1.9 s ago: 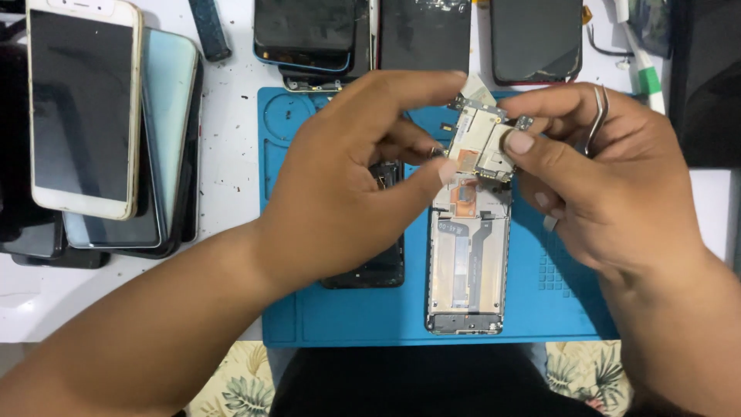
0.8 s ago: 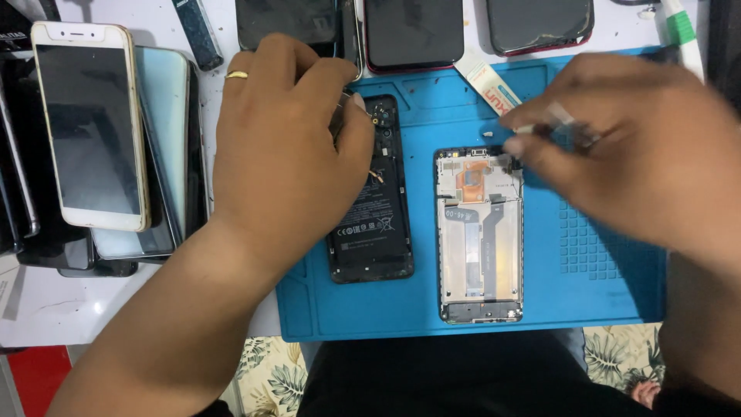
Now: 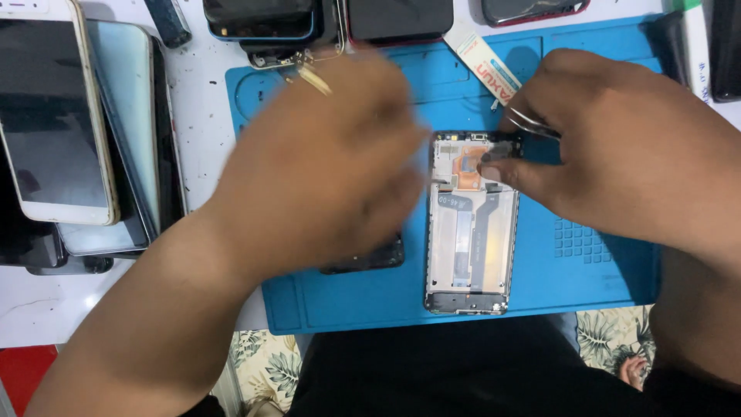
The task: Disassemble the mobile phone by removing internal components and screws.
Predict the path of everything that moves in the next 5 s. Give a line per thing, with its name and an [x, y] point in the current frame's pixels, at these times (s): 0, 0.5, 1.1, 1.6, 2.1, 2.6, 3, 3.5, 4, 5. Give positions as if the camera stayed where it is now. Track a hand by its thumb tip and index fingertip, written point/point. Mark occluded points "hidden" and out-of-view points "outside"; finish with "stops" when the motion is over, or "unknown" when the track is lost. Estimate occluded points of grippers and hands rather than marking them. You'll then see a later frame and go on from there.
phone motherboard with silver shields: [323, 95] [319, 99] [312, 103] [306, 103] [324, 107] [327, 110] [330, 113] [316, 107] [300, 99] [300, 99]
phone screen frame with silver inner plate: [472, 222] [482, 231] [498, 235] [505, 232] [516, 232] [517, 160] [479, 187] [465, 211] [455, 228] [455, 230]
curved metal tweezers: [535, 124] hidden hidden [529, 222] [549, 221] [598, 142] [527, 169] [501, 188] [524, 177] [576, 153]
black and yellow screwdriver: [671, 58] [671, 58] [671, 58] [671, 58] [671, 58] [671, 58] [671, 58] [671, 58] [671, 58] [637, 51]
left hand: [418, 161]/[403, 143] [439, 297]/[391, 253] [313, 62]/[265, 48] [284, 63]/[293, 72] [292, 81]/[296, 79] [363, 166]/[352, 148] [345, 139]/[329, 143] [377, 170]/[345, 157] [405, 221]/[414, 173] [410, 221]/[395, 197]
right hand: [495, 175]/[522, 116] [549, 270]/[447, 209] [534, 268]/[479, 189] [526, 259]/[493, 186] [532, 223]/[505, 196] [560, 147]/[550, 91] [508, 180]/[506, 107] [506, 200]/[489, 86] [529, 143]/[545, 84] [617, 78]/[663, 67]

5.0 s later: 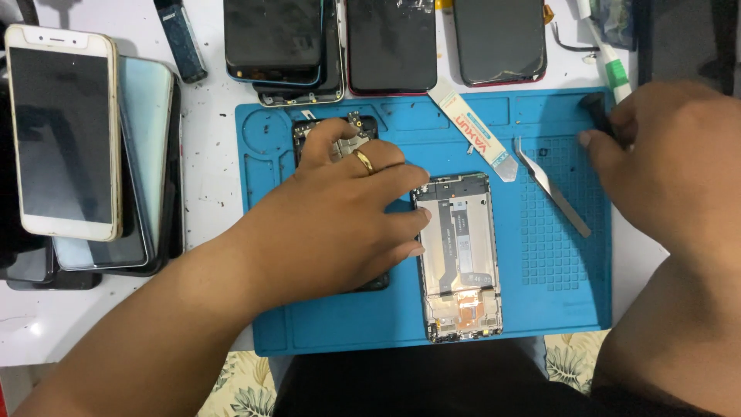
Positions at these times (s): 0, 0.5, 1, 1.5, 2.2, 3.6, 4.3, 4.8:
black and yellow screwdriver: [602, 116] [631, 143] [548, 174] [530, 195] hidden [466, 273] [514, 212] [516, 219]
antistatic parts bag with white label: [616, 23] [616, 23] [616, 23] [616, 23] [616, 23] [446, 140] [447, 155] [441, 155]
left hand: [415, 248]/[402, 226] [416, 244]/[403, 227] [414, 242]/[406, 225] [415, 245]/[407, 224] [413, 241]/[400, 228] [414, 165]/[383, 61] [409, 155]/[417, 164] [400, 154]/[420, 150]
right hand: [586, 134]/[621, 128] [605, 154]/[593, 157] [534, 204]/[573, 122] [511, 235]/[542, 159] [662, 79]/[644, 84] [496, 256]/[466, 209] [481, 207]/[511, 148] [484, 213]/[509, 153]

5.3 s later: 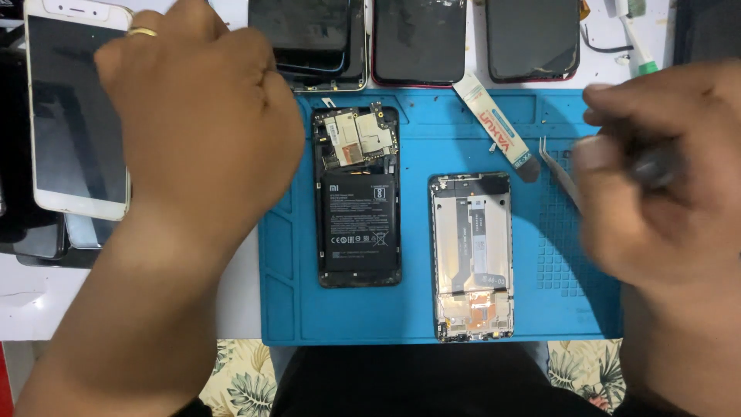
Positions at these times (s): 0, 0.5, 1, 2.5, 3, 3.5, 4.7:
black and yellow screwdriver: [651, 162] [607, 161] [583, 186] hidden [582, 189] [573, 195] [550, 203]
left hand: [241, 78]/[257, 88] [311, 105]/[281, 64] [298, 98]/[280, 77] [293, 95]/[283, 69] [357, 123]/[359, 95] [374, 159]/[374, 127] [380, 158]/[392, 97]
right hand: [599, 137]/[602, 92] [554, 163]/[573, 118] [532, 212]/[602, 128] [555, 229]/[528, 214] [566, 215]/[582, 134] [551, 230]/[590, 131] [541, 253]/[567, 186]

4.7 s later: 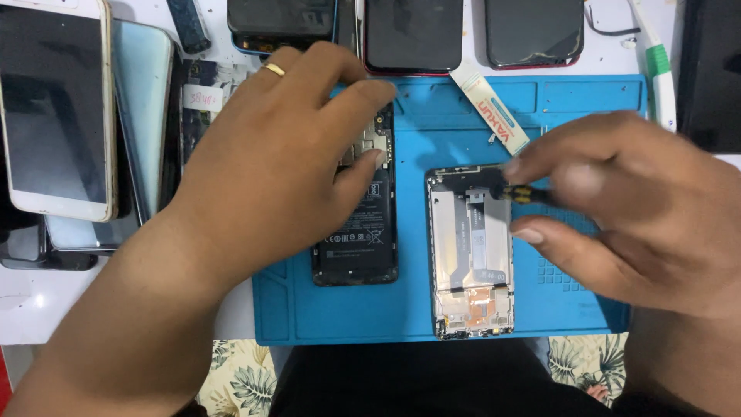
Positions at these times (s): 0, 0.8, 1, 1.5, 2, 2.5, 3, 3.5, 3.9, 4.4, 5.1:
black and yellow screwdriver: [550, 197] [606, 150] [477, 200] [464, 197] [488, 178] [470, 194] [466, 188] [620, 160] [598, 162] [587, 190] [580, 195]
left hand: [374, 152]/[385, 88] [376, 154]/[390, 94] [375, 151]/[388, 98] [381, 142]/[399, 100] [383, 141]/[398, 105] [383, 141]/[395, 113] [384, 145]/[396, 119] [406, 200]/[412, 183] [401, 215]/[411, 194] [403, 212]/[416, 192] [407, 209]/[418, 192]
right hand: [541, 248]/[568, 180] [589, 185]/[622, 70] [486, 214]/[474, 175] [484, 194]/[492, 180] [498, 197]/[499, 169] [483, 196]/[486, 183] [488, 196]/[489, 181] [567, 185]/[628, 91] [561, 185]/[613, 103] [563, 205]/[582, 128] [552, 201]/[600, 132]

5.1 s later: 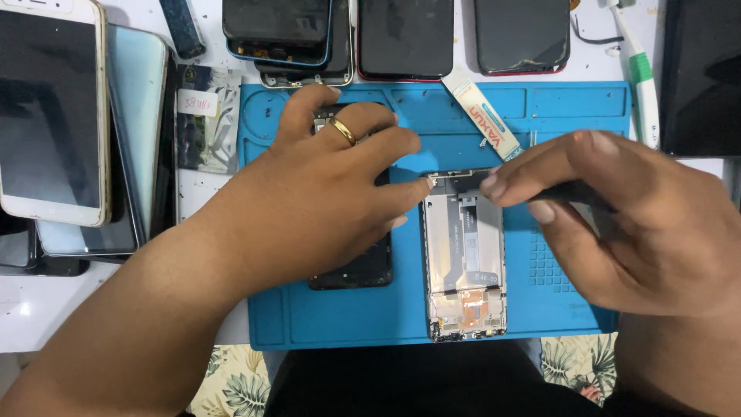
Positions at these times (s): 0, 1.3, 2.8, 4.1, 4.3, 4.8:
black and yellow screwdriver: [570, 193] [466, 198] [459, 185] [480, 216] [471, 215] [481, 219]
left hand: [402, 210]/[413, 193] [399, 198]/[420, 187] [398, 204]/[417, 189] [403, 199]/[416, 184] [406, 207]/[412, 195] [418, 198]/[410, 199]
right hand: [543, 200]/[587, 132] [471, 200]/[483, 189] [482, 190]/[489, 181] [488, 204]/[473, 194] [485, 221]/[484, 195] [490, 212]/[474, 195]

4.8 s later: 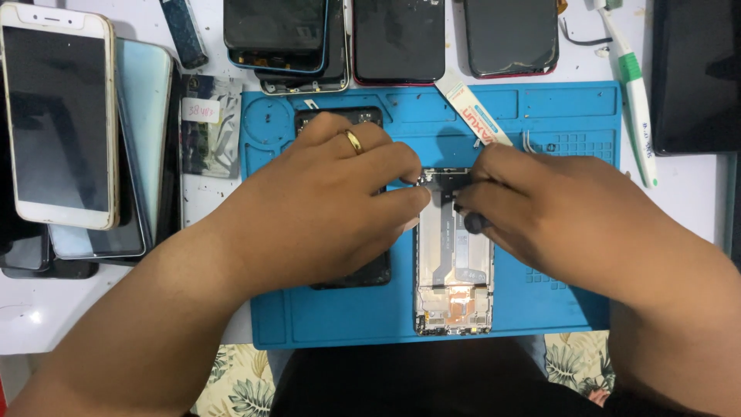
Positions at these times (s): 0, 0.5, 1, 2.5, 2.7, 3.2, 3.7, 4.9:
phone motherboard with silver shields: [329, 126] [329, 126] [329, 126] [329, 126] [327, 137] [324, 164] [318, 166] [370, 197]
black phone back cover with battery: [366, 270] [366, 270] [366, 270] [366, 270] [347, 214] [322, 217] [322, 217] [345, 244]
black and yellow screwdriver: [475, 221] [482, 280] [516, 237] [545, 154] [553, 151] [592, 130] [609, 139] [554, 178]
left hand: [409, 201]/[401, 201] [433, 238]/[429, 249] [405, 202]/[412, 215] [377, 225]/[401, 159] [371, 240]/[359, 188] [315, 130]/[303, 125] [299, 134]/[304, 132] [374, 170]/[368, 156]
right hand: [483, 213]/[467, 197] [470, 228]/[457, 228] [446, 214]/[484, 204] [496, 149]/[514, 129] [506, 142]/[520, 129] [553, 115]/[545, 106] [556, 138]/[550, 135] [566, 229]/[539, 188]

